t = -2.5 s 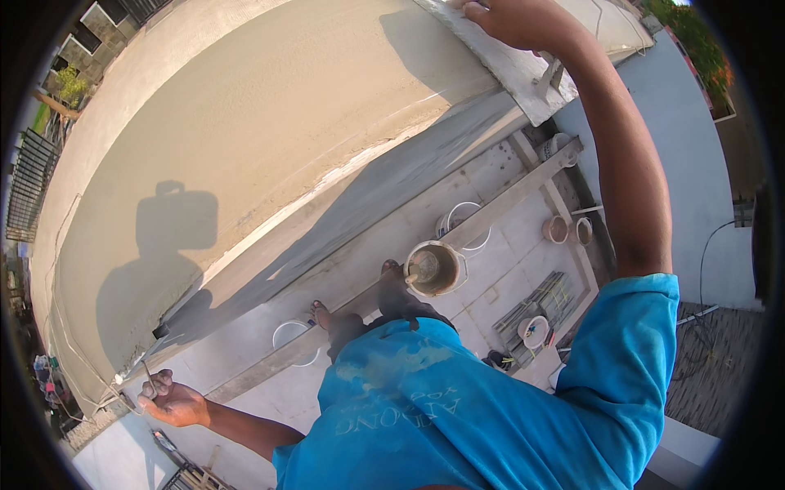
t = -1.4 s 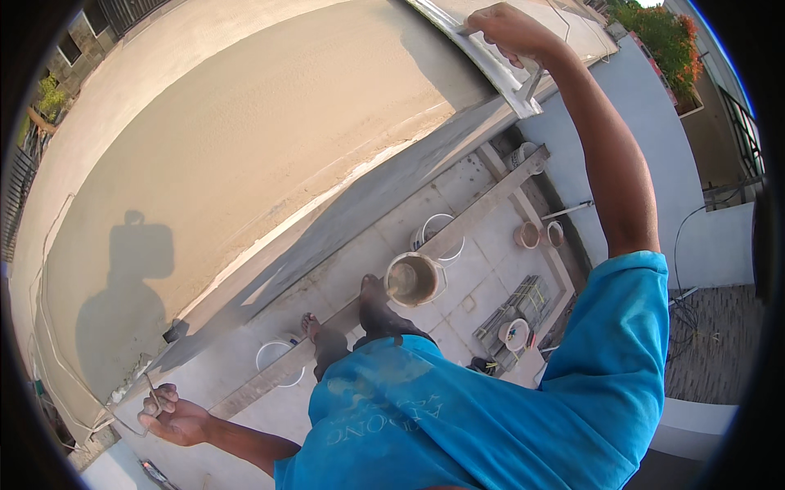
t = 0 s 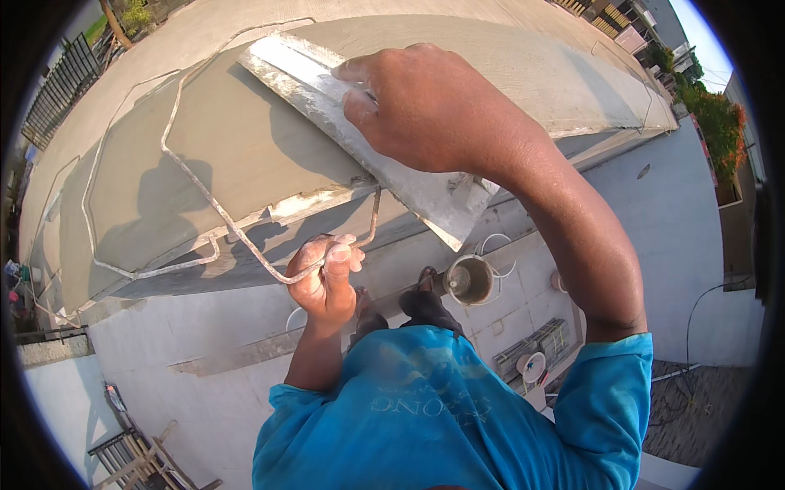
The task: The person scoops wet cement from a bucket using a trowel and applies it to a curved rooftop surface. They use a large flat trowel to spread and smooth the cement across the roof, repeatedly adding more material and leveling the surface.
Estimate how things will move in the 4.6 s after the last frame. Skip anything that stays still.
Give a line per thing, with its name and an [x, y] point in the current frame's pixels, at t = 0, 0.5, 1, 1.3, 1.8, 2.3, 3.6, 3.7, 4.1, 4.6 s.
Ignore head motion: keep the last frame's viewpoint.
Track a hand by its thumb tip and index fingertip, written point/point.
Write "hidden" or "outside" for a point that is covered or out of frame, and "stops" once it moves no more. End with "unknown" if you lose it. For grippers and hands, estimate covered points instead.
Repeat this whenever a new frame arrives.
large flat white plastering trowel: [356, 129] [461, 89] [576, 93] [606, 99] [621, 106] [677, 146] [596, 343] [595, 350] [592, 366] [654, 290]
left hand: [337, 252]/[344, 240] [318, 256]/[327, 249] [247, 282]/[269, 277] [231, 289]/[262, 287] [209, 292]/[231, 291] [269, 276]/[300, 270] [566, 155]/[564, 154] [566, 156]/[563, 154] [572, 143]/[565, 144] [605, 156]/[602, 156]
right hand: [367, 102]/[357, 87] [463, 59]/[461, 65] [578, 74]/[575, 79] [609, 83]/[598, 78] [617, 85]/[611, 86] [689, 130]/[686, 132] [601, 354]/[605, 339] [599, 360]/[603, 346] [595, 375]/[597, 362] [655, 295]/[653, 286]

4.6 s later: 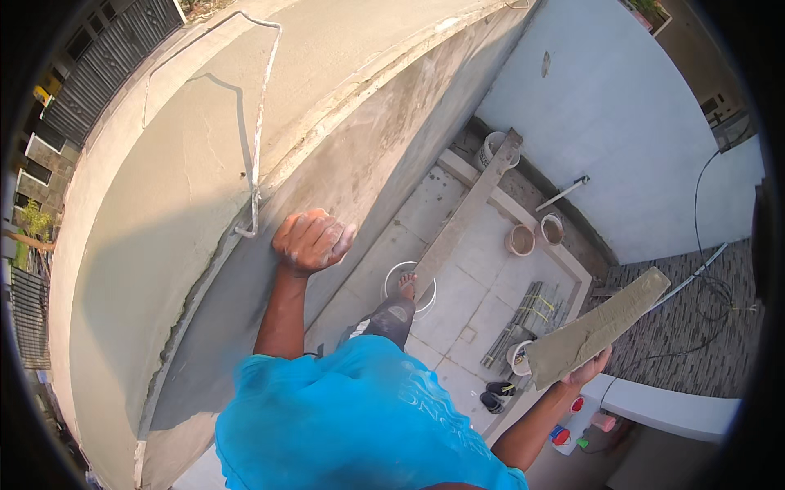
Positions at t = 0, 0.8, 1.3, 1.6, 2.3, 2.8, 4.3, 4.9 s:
large flat white plastering trowel: [599, 328] [580, 139] [538, 69] [524, 1] [327, 40] [245, 134] [249, 110] [265, 118]
left hand: [346, 220]/[334, 232] [361, 225]/[347, 233] [314, 231]/[289, 252] [251, 234]/[243, 243] [227, 252]/[235, 261] [249, 233]/[255, 243] [256, 236]/[267, 246] [248, 240]/[262, 244]
right hand: [602, 339]/[597, 320] [593, 148]/[580, 143] [553, 65]/[535, 61] [551, 7]/outside outside/[290, 12] [198, 105]/[213, 115] [195, 67]/[207, 88] [200, 93]/[229, 104]

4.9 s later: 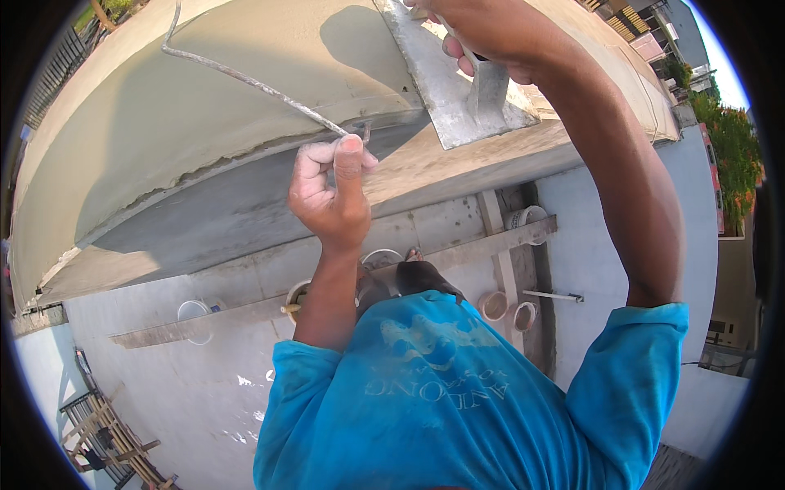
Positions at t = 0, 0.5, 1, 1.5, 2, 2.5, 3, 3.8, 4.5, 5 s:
large flat white plastering trowel: [444, 61] [499, 61] [406, 62] [466, 70] [558, 83] [608, 98] [641, 108] [603, 96] [625, 99] [530, 64]
left hand: [350, 139]/[353, 153] [329, 143]/[337, 158] [342, 141]/[345, 153] [337, 142]/[343, 161] [304, 154]/[315, 169] [255, 171]/[267, 181] [226, 182]/[234, 180] [243, 179]/[262, 183] [257, 179]/[267, 187] [293, 170]/[304, 178]
right hand: outside/[422, 24] [507, 18]/[495, 26] outside/[403, 17] [459, 7]/[451, 27] [567, 38]/[550, 43] [617, 73]/[603, 70] [654, 91]/[646, 97] [616, 79]/[601, 83] [636, 86]/[627, 95] [549, 33]/[535, 47]

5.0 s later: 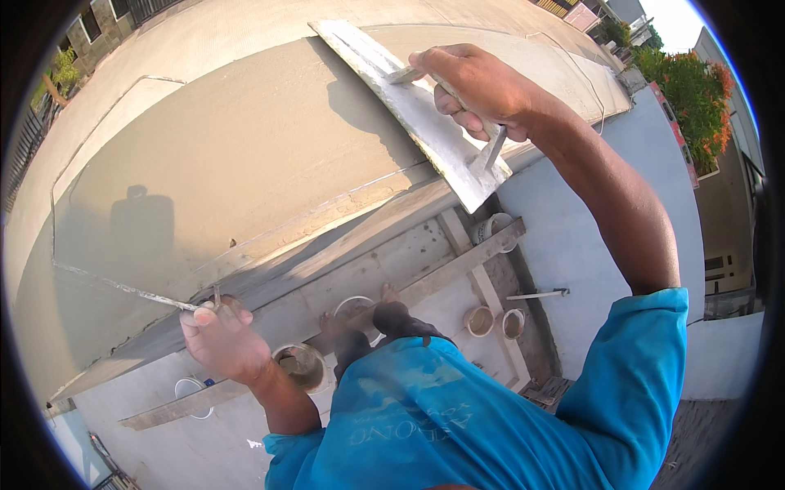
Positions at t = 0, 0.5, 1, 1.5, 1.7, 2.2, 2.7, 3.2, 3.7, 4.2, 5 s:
large flat white plastering trowel: [411, 108] [221, 236] [285, 212] [485, 198] [421, 116] [306, 158] [330, 111] [264, 183] [241, 175] [389, 135] [206, 236]
left hand: [193, 314]/[206, 315] [211, 294]/[228, 301] [202, 292]/[222, 293] [200, 294]/[220, 295] [197, 290]/[218, 293] [198, 290]/[220, 296] [200, 288]/[222, 297] [205, 283]/[226, 295] [209, 283]/[228, 294] [194, 287]/[213, 296] [185, 289]/[202, 307]
right hand: [421, 61]/[418, 80] [221, 154]/[245, 206] [274, 185]/[294, 153] [545, 320]/[530, 262] [525, 160]/[512, 100] [374, 141]/[347, 106] [362, 103]/[366, 71] [232, 140]/[244, 134] [212, 158]/[218, 143] [381, 91]/[385, 92] [181, 212]/[186, 207]

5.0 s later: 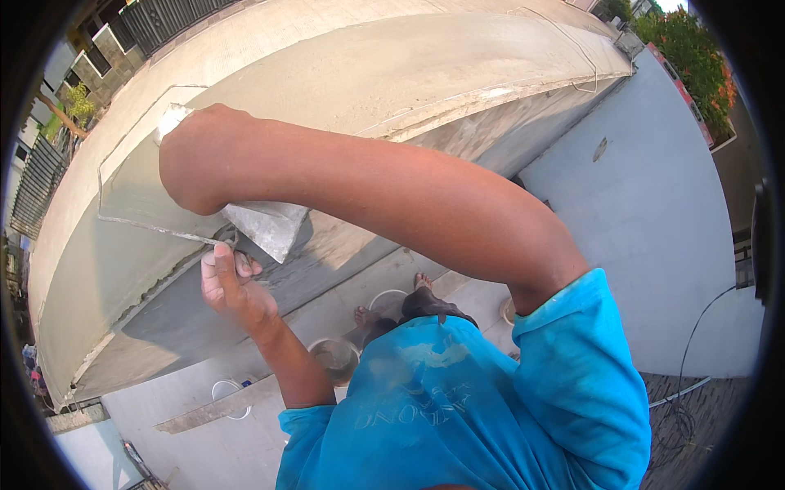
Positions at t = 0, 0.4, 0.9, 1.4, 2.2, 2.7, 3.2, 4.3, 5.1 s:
large flat white plastering trowel: [233, 196] [378, 104] [517, 66] [579, 62] [494, 62] [299, 155] [618, 135] [636, 246] [653, 111]
left hand: [215, 246]/[229, 263] [211, 259]/[222, 265] [189, 283]/[197, 282] [175, 297]/[176, 290] [189, 285]/[207, 285] [198, 264]/[214, 271] [222, 261]/[239, 265] [538, 88]/[540, 90] [536, 94]/[550, 97]
right hand: [212, 175]/[217, 176] [355, 77]/[354, 78] [515, 41]/[513, 50] [580, 38]/[569, 40] [492, 33]/[490, 50] [295, 128]/[301, 140] [627, 129]/[610, 125] [640, 252]/[634, 239] [662, 113]/[652, 113]

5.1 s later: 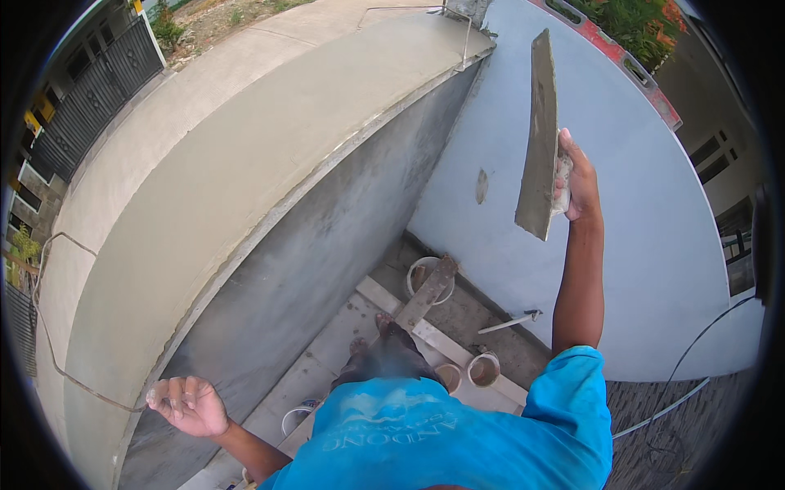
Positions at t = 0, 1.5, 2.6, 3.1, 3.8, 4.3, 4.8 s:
large flat white plastering trowel: [540, 135] [275, 146] [268, 192] [360, 77] [183, 317] [241, 119] [289, 120]
left hand: [147, 397]/[153, 404] [164, 408]/[164, 409] [158, 398]/[158, 405] [162, 394]/[162, 403] [166, 381]/[162, 391] stops
right hand: [562, 133]/[540, 138] [245, 121]/[272, 126] [278, 169]/[285, 153] [341, 61]/[361, 68] [144, 281]/[178, 265] [241, 94]/[244, 94] [280, 108]/[295, 92]

